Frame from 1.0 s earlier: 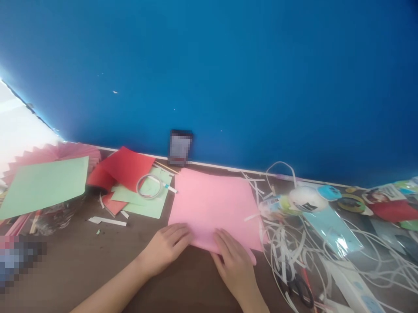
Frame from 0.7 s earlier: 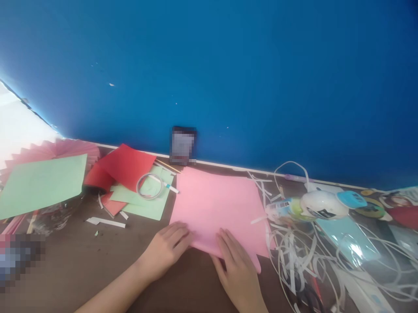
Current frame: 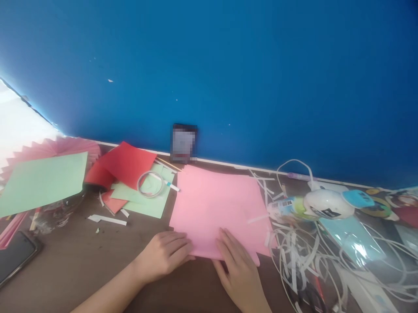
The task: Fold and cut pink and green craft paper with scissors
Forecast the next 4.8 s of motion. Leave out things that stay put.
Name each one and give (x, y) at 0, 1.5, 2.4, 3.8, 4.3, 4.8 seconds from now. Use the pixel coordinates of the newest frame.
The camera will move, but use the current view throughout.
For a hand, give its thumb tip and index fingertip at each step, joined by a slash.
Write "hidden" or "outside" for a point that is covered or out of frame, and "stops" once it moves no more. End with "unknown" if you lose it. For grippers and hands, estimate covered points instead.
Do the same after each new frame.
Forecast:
folded pink paper sheet: (212, 229) (213, 229) (211, 234) (202, 247) (201, 248) (195, 247)
left hand: (189, 255)/(193, 247) (188, 255)/(189, 246) (183, 250)/(190, 225) (168, 213)/(173, 213) (167, 213)/(171, 216) (162, 211)/(167, 212)
right hand: (218, 255)/(215, 239) (227, 256)/(213, 244) (204, 204)/(202, 201) (203, 213)/(200, 216) (199, 217)/(196, 222) (209, 218)/(206, 219)

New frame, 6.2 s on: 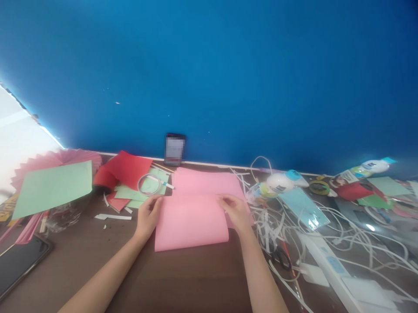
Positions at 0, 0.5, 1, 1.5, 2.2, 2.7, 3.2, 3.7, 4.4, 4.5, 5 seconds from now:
folded pink paper sheet: (191, 222) (191, 221) (192, 221) (192, 221) (193, 221) (197, 220) (196, 220) (195, 221) (197, 220) (194, 219) (184, 206)
right hand: (219, 198)/(217, 197) (218, 198)/(217, 197) (219, 199)/(218, 197) (219, 198)/(218, 198) (219, 199)/(218, 198) (222, 199)/(222, 197) (222, 199)/(221, 198) (222, 200)/(222, 199) (223, 196)/(223, 194) (226, 196)/(228, 190) (188, 230)/(184, 235)

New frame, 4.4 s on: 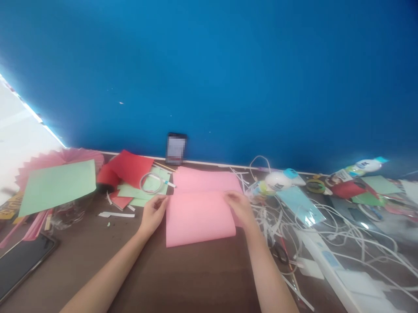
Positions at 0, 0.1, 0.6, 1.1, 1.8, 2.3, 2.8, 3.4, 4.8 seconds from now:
folded pink paper sheet: (199, 217) (196, 217) (186, 204) (189, 202) (201, 192) (199, 196) (198, 196) (195, 199) (201, 212)
left hand: (168, 199)/(169, 199) (166, 199)/(168, 198) (158, 193)/(159, 193) (156, 193)/(157, 191) (166, 197)/(168, 194) (170, 200)/(172, 200) (171, 203)/(173, 203) (172, 204)/(173, 207) (177, 208)/(178, 211)
right hand: (223, 194)/(223, 192) (227, 194)/(228, 188) (191, 227)/(186, 231) (185, 216)/(190, 206) (206, 209)/(213, 202) (209, 210)/(215, 201) (209, 209)/(213, 202) (208, 212)/(212, 203) (228, 205)/(225, 205)

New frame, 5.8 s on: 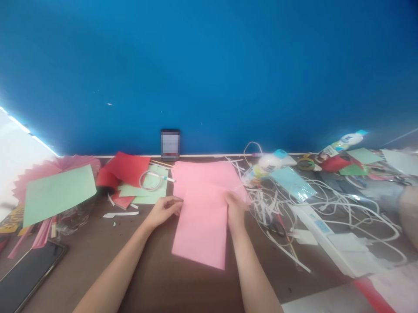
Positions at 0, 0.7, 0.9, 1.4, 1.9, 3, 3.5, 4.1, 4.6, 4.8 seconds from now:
folded pink paper sheet: (203, 224) (196, 230) (196, 230) (197, 229) (197, 229) (196, 232) (195, 227) (193, 215) (191, 207) (194, 200)
left hand: (181, 204)/(183, 205) (180, 201)/(178, 208) (180, 201)/(178, 208) (180, 202)/(178, 209) (181, 203)/(178, 209) (181, 204)/(181, 207) (179, 200)/(179, 203) (173, 196)/(172, 200) (170, 192)/(171, 191) (175, 196)/(176, 198)
right hand: (224, 192)/(224, 194) (217, 193)/(215, 193) (217, 193)/(215, 193) (217, 193)/(215, 193) (217, 193)/(215, 192) (219, 194)/(216, 194) (216, 194)/(215, 193) (211, 197)/(211, 199) (211, 198)/(210, 202) (214, 195)/(212, 199)

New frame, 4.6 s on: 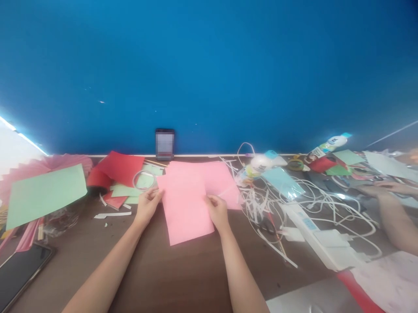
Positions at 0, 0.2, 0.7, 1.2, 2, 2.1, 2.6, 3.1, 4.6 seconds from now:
folded pink paper sheet: (185, 206) (187, 199) (182, 192) (177, 187) (180, 183) (180, 183) (177, 180) (181, 184) (187, 205)
left hand: (164, 192)/(165, 191) (168, 196)/(170, 197) (164, 192)/(166, 193) (159, 190)/(161, 191) (164, 192)/(166, 192) (165, 192)/(166, 193) (163, 191)/(164, 190) (166, 193)/(168, 193) (178, 212)/(183, 203)
right hand: (205, 197)/(204, 201) (207, 195)/(205, 198) (203, 197)/(203, 202) (201, 197)/(202, 203) (205, 196)/(202, 200) (205, 196)/(203, 199) (206, 195)/(203, 195) (206, 195)/(206, 201) (258, 208)/(255, 205)

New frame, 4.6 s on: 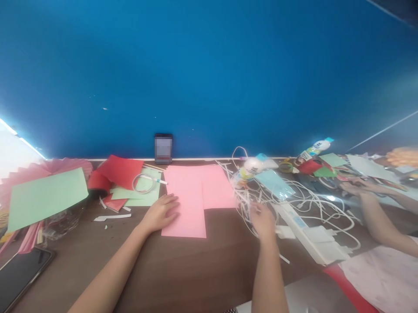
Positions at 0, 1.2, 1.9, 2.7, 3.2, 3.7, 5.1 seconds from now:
black-handled scissors: (259, 217) (222, 203) (205, 203) (204, 186) (203, 188) (203, 193) (208, 197)
left hand: (177, 213)/(181, 204) (174, 210)/(179, 205) (187, 216)/(188, 205) (205, 223)/(192, 201) (205, 222)/(192, 201) (203, 219)/(193, 200) (197, 181)/(200, 187)
right hand: (252, 208)/(249, 206) (231, 199)/(230, 200) (207, 209)/(202, 199) (208, 192)/(201, 184) (208, 193)/(200, 188) (208, 195)/(200, 193) (214, 204)/(201, 196)

